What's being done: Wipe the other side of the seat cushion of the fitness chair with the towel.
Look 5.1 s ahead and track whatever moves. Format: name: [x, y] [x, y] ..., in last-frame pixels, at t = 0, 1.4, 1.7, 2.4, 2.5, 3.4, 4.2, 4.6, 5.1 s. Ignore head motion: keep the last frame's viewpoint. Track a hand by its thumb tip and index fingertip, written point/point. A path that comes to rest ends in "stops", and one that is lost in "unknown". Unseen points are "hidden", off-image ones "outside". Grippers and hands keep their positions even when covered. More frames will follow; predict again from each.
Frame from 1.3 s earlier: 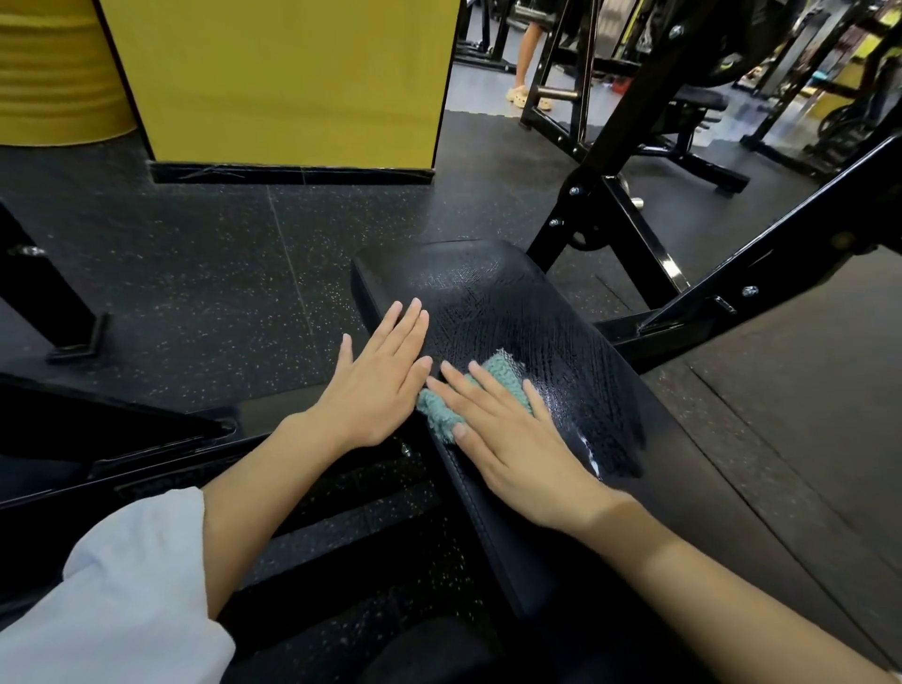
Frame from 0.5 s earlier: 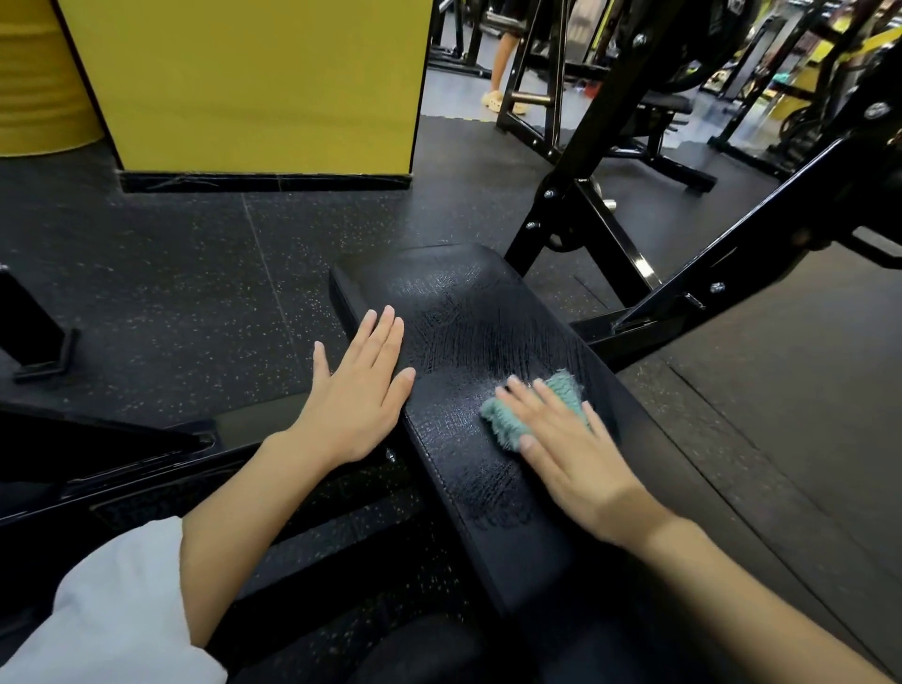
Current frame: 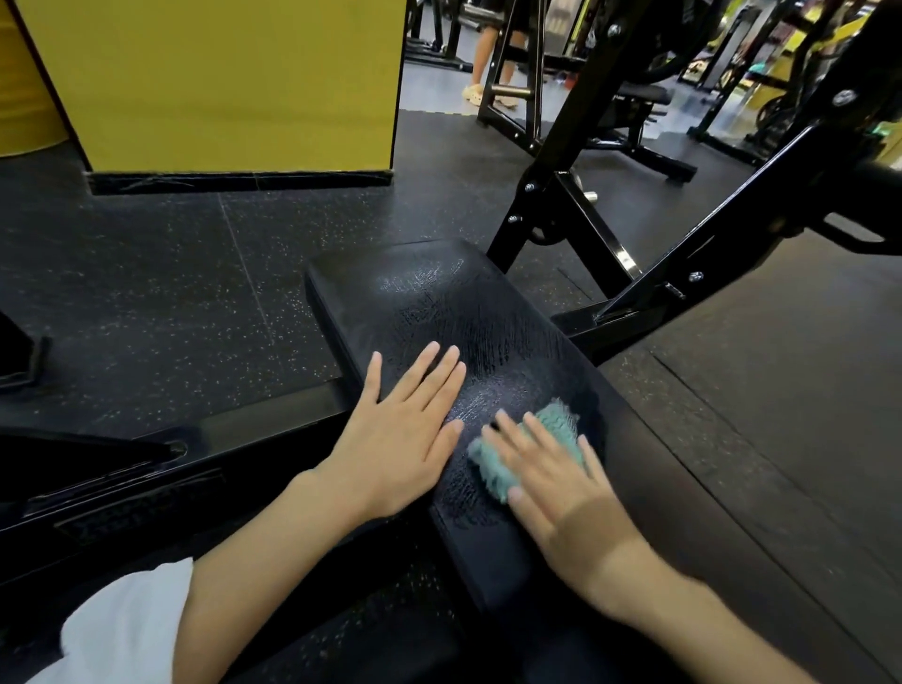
teal cleaning towel: [524, 448] [544, 335] [553, 383] [553, 363] [565, 378] [602, 446] [488, 506] [594, 677] [620, 666]
left hand: [458, 418]/[464, 353] [458, 419]/[467, 382] [458, 418]/[470, 381] [454, 423]/[468, 381] [454, 424]/[465, 382] [455, 426]/[477, 368] [450, 432]/[471, 380] [472, 462]/[480, 390] [520, 565]/[521, 462]
right hand: [509, 485]/[482, 425] [534, 345]/[521, 314] [539, 402]/[523, 360] [539, 377]/[526, 341] [551, 392]/[535, 355] [583, 467]/[561, 414] [467, 544]/[436, 476] outside/[517, 630] outside/[549, 621]

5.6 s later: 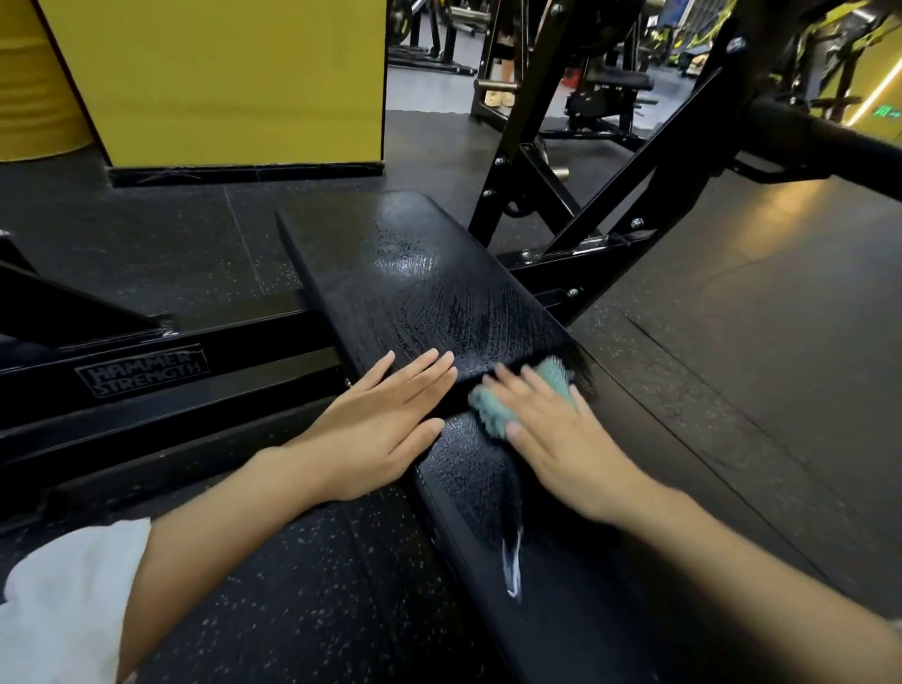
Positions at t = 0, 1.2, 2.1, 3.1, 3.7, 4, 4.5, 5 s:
teal cleaning towel: [521, 395] [574, 359] [576, 376] [564, 458] [544, 433] [545, 407] [539, 613] [540, 590]
left hand: [446, 416]/[460, 361] [475, 446]/[489, 382] [475, 448]/[489, 383] [469, 442]/[490, 384] [476, 444]/[487, 387] [472, 444]/[484, 385] [470, 452]/[484, 390] [463, 459]/[473, 390]
right hand: [504, 415]/[482, 370] [561, 372]/[545, 333] [561, 390]/[544, 348] [553, 496]/[513, 431] [541, 464]/[501, 409] [526, 431]/[499, 383] [530, 676]/[474, 573] [527, 644]/[480, 545]

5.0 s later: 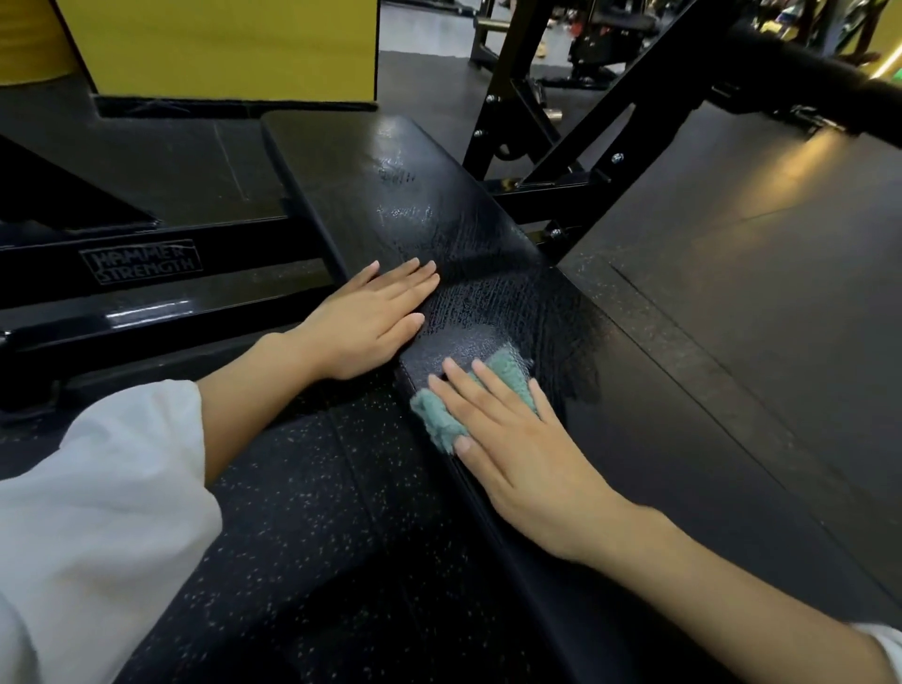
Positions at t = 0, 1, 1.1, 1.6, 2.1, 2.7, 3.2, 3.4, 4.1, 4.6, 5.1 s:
teal cleaning towel: [472, 396] [561, 315] [563, 348] [594, 427] [603, 334] [625, 378] [595, 375] [561, 477] [573, 425] [579, 525] [562, 536]
left hand: [421, 314]/[437, 272] [463, 367]/[484, 318] [463, 367]/[484, 318] [473, 372]/[491, 318] [498, 391]/[520, 334] stops
right hand: [457, 427]/[428, 369] [541, 329]/[531, 290] [544, 363]/[530, 318] [581, 456]/[545, 400] [582, 347]/[572, 308] [606, 393]/[591, 347] [569, 387]/[560, 343] [545, 518]/[510, 435] [546, 446]/[534, 386] [559, 563]/[521, 479] [540, 582]/[510, 485]

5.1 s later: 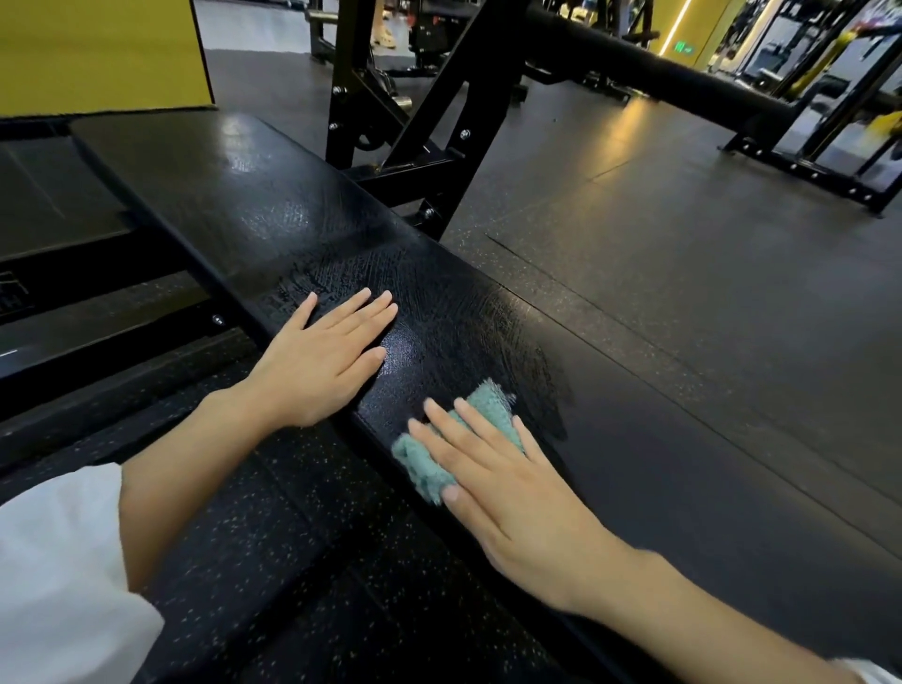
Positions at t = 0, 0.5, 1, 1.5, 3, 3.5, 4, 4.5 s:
teal cleaning towel: [457, 440] [573, 471] [556, 342] [612, 465] [605, 366] [776, 509] [643, 387] [733, 601]
left hand: [380, 345]/[397, 296] [398, 357]/[407, 301] [499, 420]/[510, 354] [498, 418]/[511, 352] [573, 450]/[582, 382] [590, 449]/[598, 384] stops
right hand: [445, 479]/[407, 415] [570, 509]/[521, 445] [538, 356]/[524, 319] [612, 500]/[564, 442] [593, 379]/[576, 341] [774, 544]/[721, 476] [631, 396]/[614, 353] [724, 653]/[674, 563]

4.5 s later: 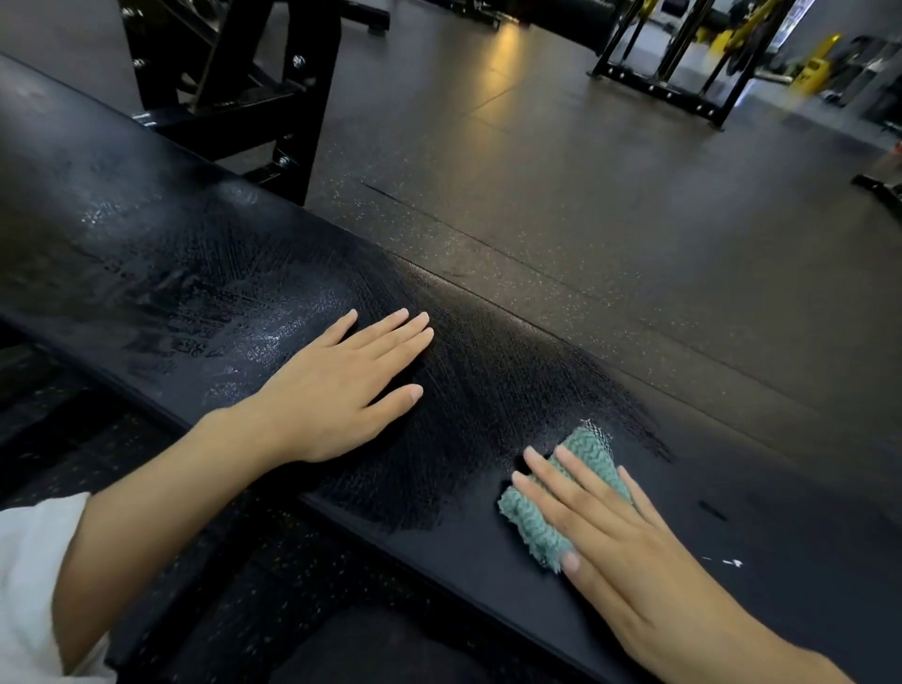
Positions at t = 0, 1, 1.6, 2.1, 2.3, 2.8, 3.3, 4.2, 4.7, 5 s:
teal cleaning towel: [564, 494] [416, 460] [621, 560] [625, 390] [618, 373] [752, 582] [701, 411] [665, 398] [690, 605] [598, 560]
left hand: [418, 383]/[437, 318] [397, 377]/[435, 329] [405, 380]/[432, 335] [521, 423]/[530, 374] [559, 431]/[560, 381] stops
right hand: [557, 542]/[514, 473] [404, 500]/[363, 436] [589, 608]/[552, 529] [608, 405]/[590, 360] [595, 385]/[590, 342] [721, 610]/[699, 530] [673, 413]/[676, 377] [640, 403]/[639, 362] [652, 630]/[641, 550] [559, 590]/[566, 505]

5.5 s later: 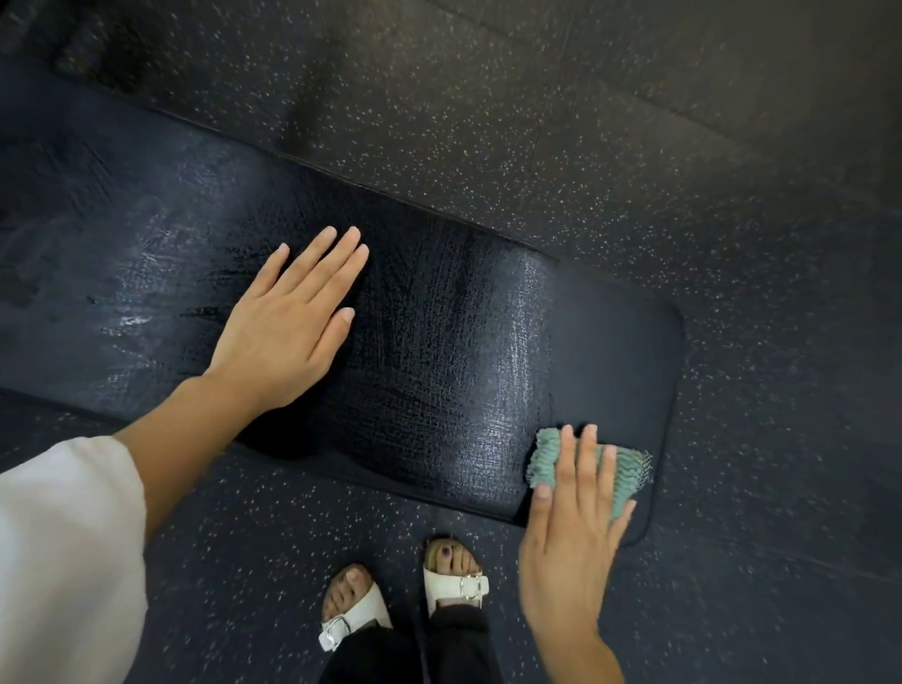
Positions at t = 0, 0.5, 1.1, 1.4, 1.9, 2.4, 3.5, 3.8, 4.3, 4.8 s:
teal cleaning towel: [588, 470] [521, 442] [588, 332] [595, 285] [598, 393] [654, 308] [660, 378] [630, 501] [642, 335] [632, 469]
left hand: [347, 305]/[356, 246] [354, 307]/[361, 248] [486, 340]/[491, 283] [499, 338]/[503, 282] [507, 334]/[512, 278] [510, 336]/[511, 278] [548, 350]/[552, 295] [550, 350]/[554, 294] [547, 353]/[551, 299] [548, 354]/[549, 301]
right hand: [553, 482]/[574, 426] [500, 479]/[501, 412] [559, 344]/[570, 294] [565, 299]/[578, 251] [572, 417]/[574, 360] [629, 320]/[639, 275] [635, 398]/[642, 347] [611, 527]/[602, 468] [622, 357]/[625, 302] [609, 501]/[606, 436]

